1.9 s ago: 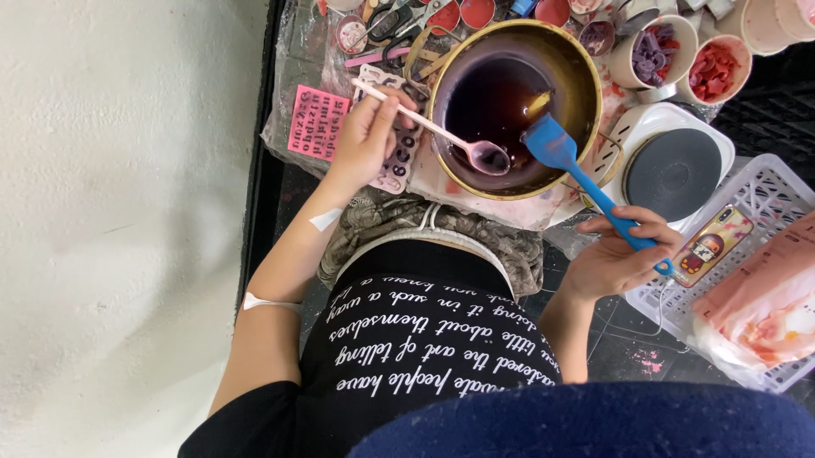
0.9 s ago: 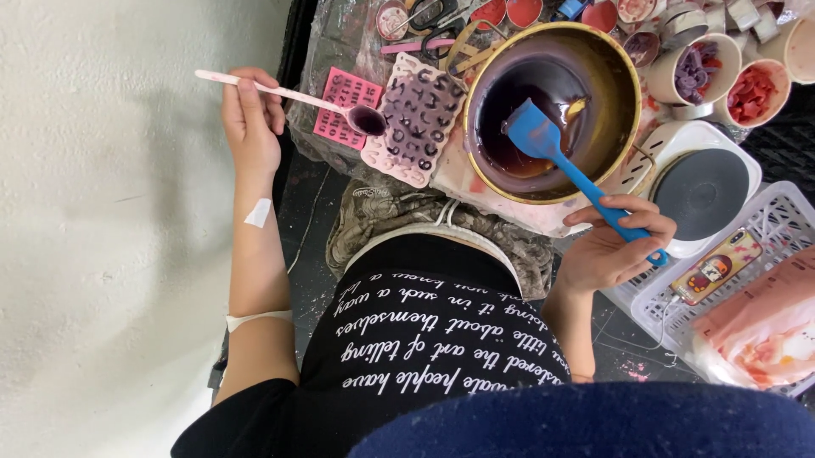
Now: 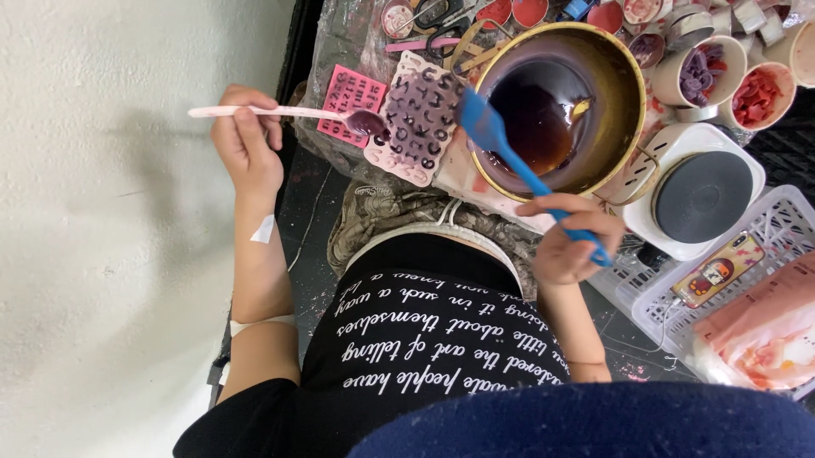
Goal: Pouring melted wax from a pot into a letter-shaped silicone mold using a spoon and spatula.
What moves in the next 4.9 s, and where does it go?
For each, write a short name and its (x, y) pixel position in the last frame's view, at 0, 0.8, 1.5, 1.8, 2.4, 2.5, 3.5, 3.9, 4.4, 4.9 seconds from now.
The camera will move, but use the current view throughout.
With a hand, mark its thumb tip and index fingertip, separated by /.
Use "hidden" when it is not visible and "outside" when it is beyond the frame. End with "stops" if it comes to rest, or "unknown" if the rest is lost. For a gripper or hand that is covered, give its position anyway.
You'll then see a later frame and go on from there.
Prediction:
long pale pink spoon: (293, 112) (476, 79) (360, 79) (303, 103) (314, 130) (302, 131) (285, 128) (287, 126) (288, 122) (263, 117)
blue silicone spatula: (527, 174) (633, 201) (620, 194) (589, 188) (480, 173) (465, 166) (440, 204) (437, 196) (450, 188) (456, 197)
left hand: (246, 109)/(274, 108) (450, 53)/(459, 58) (317, 51)/(344, 61) (263, 95)/(284, 95) (282, 140)/(296, 132) (263, 138)/(284, 130) (244, 130)/(266, 125) (246, 128)/(268, 123) (244, 124)/(267, 120) (212, 120)/(242, 116)
right hand: (604, 244)/(583, 216) (714, 289)/(687, 258) (707, 281)/(680, 250) (683, 267)/(654, 238) (542, 216)/(530, 201) (520, 201)/(512, 190) (461, 285)/(454, 243) (462, 248)/(453, 232) (498, 236)/(473, 223) (513, 228)/(493, 221)

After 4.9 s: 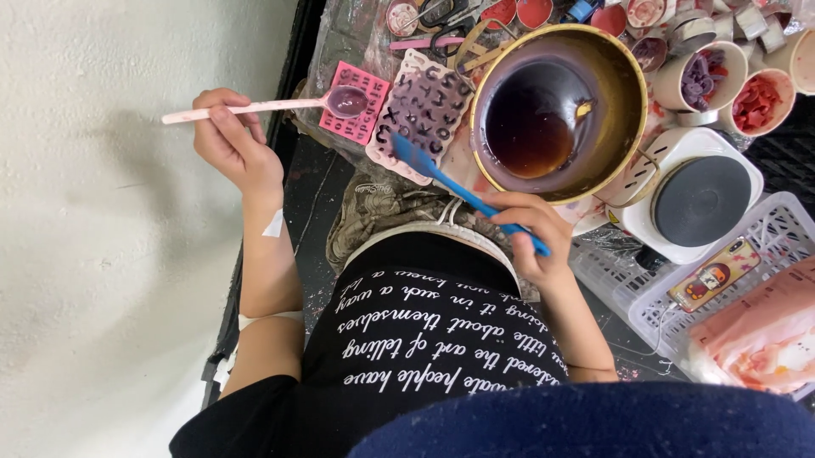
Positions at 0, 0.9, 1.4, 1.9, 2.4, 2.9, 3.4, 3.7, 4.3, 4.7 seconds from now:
long pale pink spoon: (267, 106) (493, 101) (461, 104) (299, 108) (312, 135) (339, 160) (337, 157) (336, 156) (335, 152) (364, 107)
blue silicone spatula: (462, 192) (623, 195) (622, 187) (603, 178) (595, 178) (593, 179) (593, 178) (594, 178) (596, 178) (610, 179)
left hand: (215, 107)/(246, 103) (483, 70)/(482, 77) (429, 68)/(449, 84) (248, 93)/(275, 97) (276, 127)/(295, 126) (322, 168)/(324, 161) (320, 163)/(324, 156) (320, 160)/(324, 154) (317, 152)/(321, 151) (321, 96)/(349, 95)
right hand: (519, 225)/(499, 218) (702, 278)/(667, 251) (702, 270)/(668, 244) (692, 255)/(652, 233) (685, 250)/(646, 230) (683, 252)/(643, 231) (683, 251)/(644, 229) (686, 252)/(646, 230) (686, 252)/(646, 231) (698, 260)/(660, 236)

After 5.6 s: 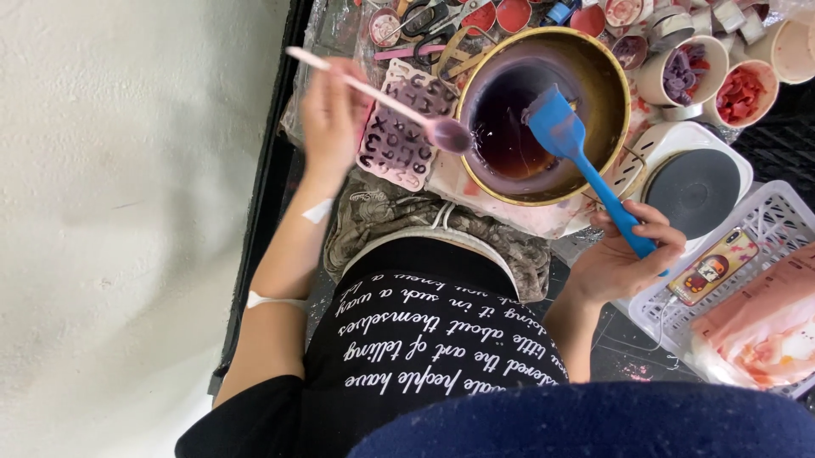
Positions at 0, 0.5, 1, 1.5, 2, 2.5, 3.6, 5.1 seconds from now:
long pale pink spoon: (379, 97) (277, 133) (292, 149) (322, 146) (340, 161) (459, 88) (303, 105) (340, 151)
blue silicone spatula: (593, 178) (585, 175) (582, 175) (583, 175) (587, 176) (610, 181) (593, 174) (592, 174)
left hand: (341, 67)/(366, 80) (232, 119)/(259, 123) (260, 140)/(279, 142) (291, 130)/(304, 135) (327, 163)/(335, 156) (441, 67)/(443, 71) (265, 82)/(291, 92) (333, 144)/(332, 145)

